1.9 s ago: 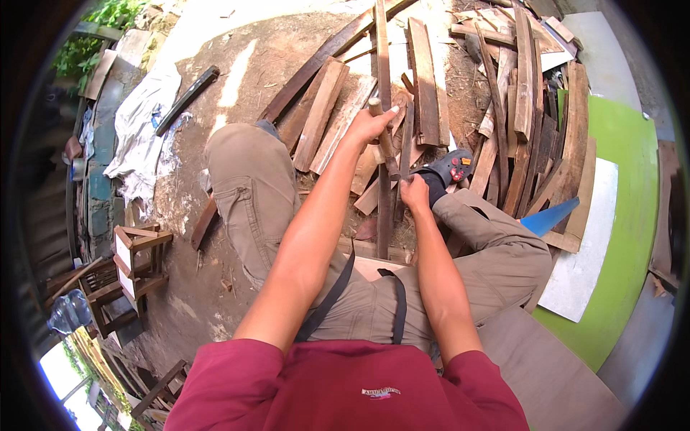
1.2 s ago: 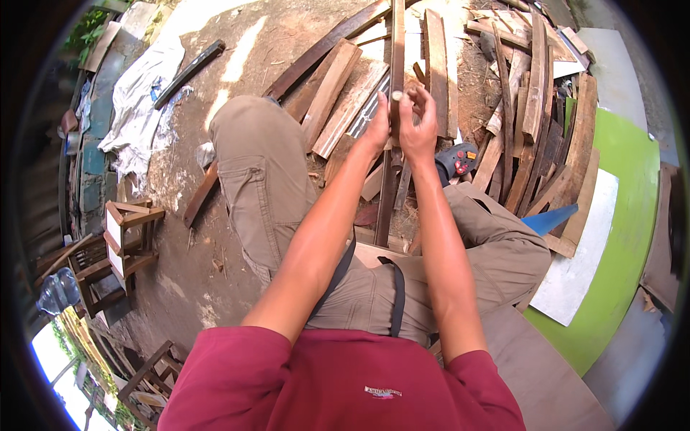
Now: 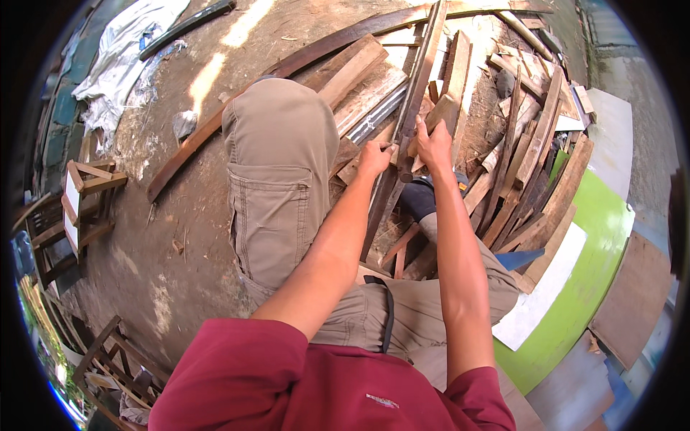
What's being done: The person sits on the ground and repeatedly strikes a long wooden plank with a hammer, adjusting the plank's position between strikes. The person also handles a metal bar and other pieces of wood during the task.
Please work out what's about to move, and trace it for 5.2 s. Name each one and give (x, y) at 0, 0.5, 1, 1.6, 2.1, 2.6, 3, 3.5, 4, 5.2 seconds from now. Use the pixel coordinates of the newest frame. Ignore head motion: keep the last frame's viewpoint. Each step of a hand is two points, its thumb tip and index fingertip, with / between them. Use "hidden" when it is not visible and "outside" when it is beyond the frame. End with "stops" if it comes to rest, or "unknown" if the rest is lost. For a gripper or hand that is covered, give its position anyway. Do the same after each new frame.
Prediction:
claw hammer with wooden handle: (427, 134) (410, 142) (395, 138) (397, 128) (395, 117) (394, 113) (400, 114) (410, 120) (410, 120) (408, 133)
short dark wooden bar: (394, 197) (394, 197) (408, 159) (430, 158) (468, 227) (442, 212) (434, 192) (430, 190) (426, 193) (414, 127)
left hand: (395, 148)/(388, 146) (390, 141)/(383, 146) (399, 137)/(394, 132) (416, 111)/(407, 114) (408, 94)/(401, 102) (412, 89)/(402, 95) (422, 93)/(409, 98) (424, 113)/(415, 112) (407, 125)/(402, 119) (389, 118)/(385, 120)
right hand: (419, 118)/(431, 123) (399, 153)/(418, 147) (380, 194)/(397, 190) (415, 184)/(425, 188) (482, 265)/(490, 264) (461, 239)/(469, 228) (453, 219)/(462, 203) (450, 213)/(460, 194) (415, 105)/(427, 99) (402, 124)/(417, 115)

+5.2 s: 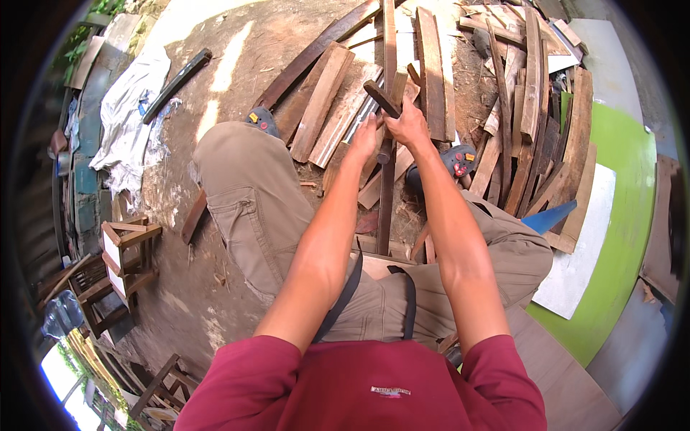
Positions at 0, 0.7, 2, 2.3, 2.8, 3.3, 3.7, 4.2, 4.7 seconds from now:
short dark wooden bar: (397, 113) (391, 97) (400, 92) (399, 107) (419, 120) (484, 184) (465, 175) (465, 163) (466, 175)
left hand: (372, 112)/(373, 115) (395, 158)/(392, 167) (390, 155)/(389, 163) (377, 148)/(385, 159) (378, 101)/(385, 102) (378, 81)/(386, 101) (380, 77)/(387, 98) (387, 75)/(395, 98) (368, 94)/(395, 109)
right hand: (383, 114)/(396, 101) (381, 106)/(393, 103) (386, 97)/(392, 84) (385, 109)/(394, 93) (400, 109)/(412, 98) (429, 158)/(442, 150) (400, 166)/(412, 159) (398, 158)/(410, 152) (405, 153)/(417, 135)

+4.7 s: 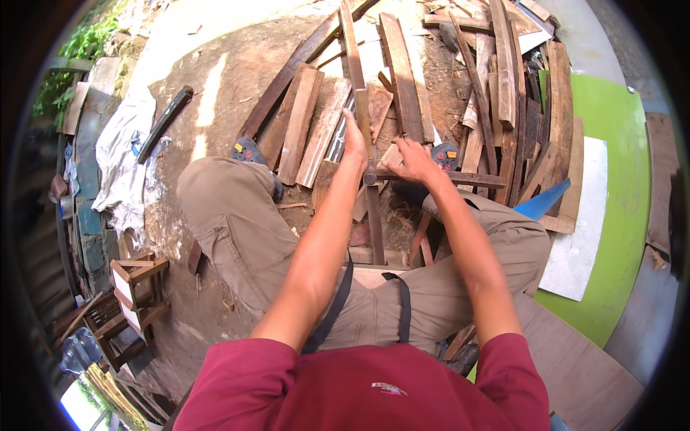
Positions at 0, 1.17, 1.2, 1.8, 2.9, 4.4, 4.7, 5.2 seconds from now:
claw hammer with wooden handle: (365, 135) (373, 125) (371, 126) (374, 133) (364, 140) (366, 146) (336, 150) (346, 144)
long dark wooden plank: (363, 124) (363, 108) (363, 108) (363, 108) (362, 113) (360, 111) (328, 103) (334, 116)
short dark wooden bar: (440, 177) (412, 172) stops
left hand: (342, 109)/(371, 120) (303, 152)/(319, 153) (303, 154)/(318, 156) (331, 148)/(341, 149) (332, 136)/(346, 143) (352, 128)/(360, 122) (312, 127)/(327, 116) (314, 124)/(342, 120)
right hand: (386, 161)/(397, 142) (356, 93)/(371, 88) (352, 92)/(368, 89) (370, 79)/(360, 101) (361, 84)/(353, 102) (362, 103)/(358, 117) (319, 107)/(317, 117) (331, 102)/(331, 118)

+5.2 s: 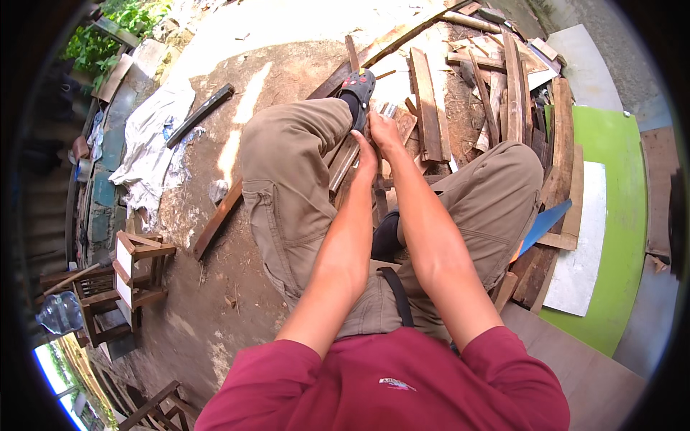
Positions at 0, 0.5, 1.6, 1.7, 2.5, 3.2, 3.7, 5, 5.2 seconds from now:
claw hammer with wooden handle: (377, 151) (381, 175) (399, 191) (400, 190) (390, 196) (406, 202) (417, 192) (441, 222) (440, 224)
long dark wooden plank: (368, 129) (371, 135) (379, 138) (380, 140) (373, 142) (373, 142) (373, 142) (395, 157) (394, 158)
left hand: (355, 126)/(376, 131) (374, 150)/(389, 153) (373, 170)/(382, 170) (372, 169)/(382, 169) (361, 168)/(371, 177) (340, 164)/(351, 171) (371, 175)/(374, 181) (407, 205)/(385, 199) (407, 209)/(382, 200)
right hand: (370, 112)/(368, 126) (376, 139)/(374, 149) (422, 181)/(424, 201) (419, 183)/(422, 203) (402, 189)/(408, 208) (401, 189)/(403, 202) (430, 162)/(425, 181) (482, 209)/(473, 226) (477, 206)/(470, 223)

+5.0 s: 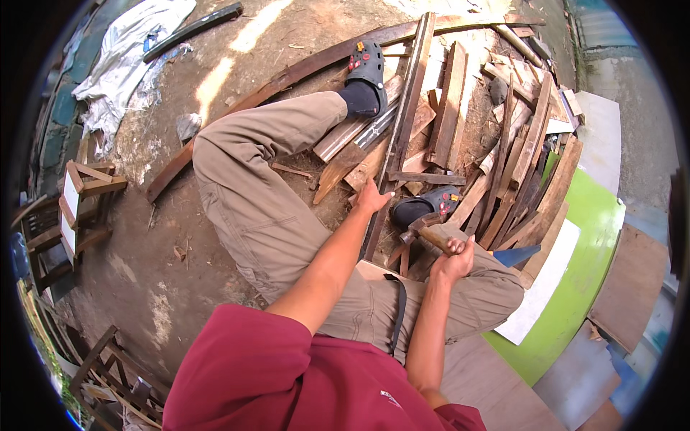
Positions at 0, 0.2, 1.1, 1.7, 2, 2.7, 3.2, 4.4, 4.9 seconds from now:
claw hammer with wooden handle: (432, 236) (430, 236) (424, 234) (432, 234) (440, 230) (441, 223) (452, 241) (464, 212) (443, 194)
long dark wooden plank: (398, 145) (397, 147) (397, 130) (395, 111) (405, 92) (302, 52) outside hidden hidden
left hand: (392, 197)/(368, 181) (391, 200)/(366, 181) (390, 185)/(364, 169) (398, 132)/(376, 126) (420, 84)/(390, 79) (375, 3)/(396, 33) outside unknown
right hand: (475, 237)/(462, 251) (470, 232)/(459, 245) (468, 229)/(455, 241) (469, 231)/(454, 243) (468, 231)/(453, 244) (470, 219)/(453, 230) (487, 242)/(469, 249) (468, 205)/(450, 216) (444, 181)/(432, 188)

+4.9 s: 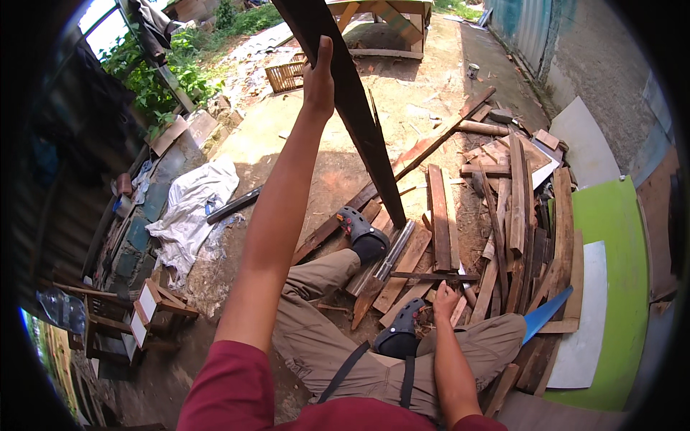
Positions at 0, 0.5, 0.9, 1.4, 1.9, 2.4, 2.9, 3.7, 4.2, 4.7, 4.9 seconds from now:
claw hammer with wooden handle: (448, 291) (429, 322) (434, 288) (431, 195) (420, 158) (409, 172) (418, 151) (407, 258) (440, 160) (432, 171) (427, 179)
long dark wooden plank: (345, 86) (358, 83) (361, 93) (369, 81) (380, 81) (373, 84) (376, 86) (377, 81) (397, 82) (405, 88) (404, 91)
left hand: (319, 43)/(341, 56) (321, 43)/(367, 61) (330, 33)/(368, 47) (343, 38)/(380, 55) (358, 33)/(390, 56) (349, 30)/(381, 46) (352, 26)/(381, 39) (354, 28)/(386, 45) (382, 27)/(409, 50) (392, 29)/(419, 56) (388, 30)/(418, 59)
right hand: (444, 279)/(440, 290) (424, 321)/(422, 324) (430, 289)/(425, 299) (422, 202)/(433, 191) (405, 160)/(431, 140) (401, 179)/(416, 156) (407, 152)/(424, 131) (398, 257)/(405, 254) (435, 157)/(432, 161) (422, 171)/(424, 174) (415, 181)/(416, 184)

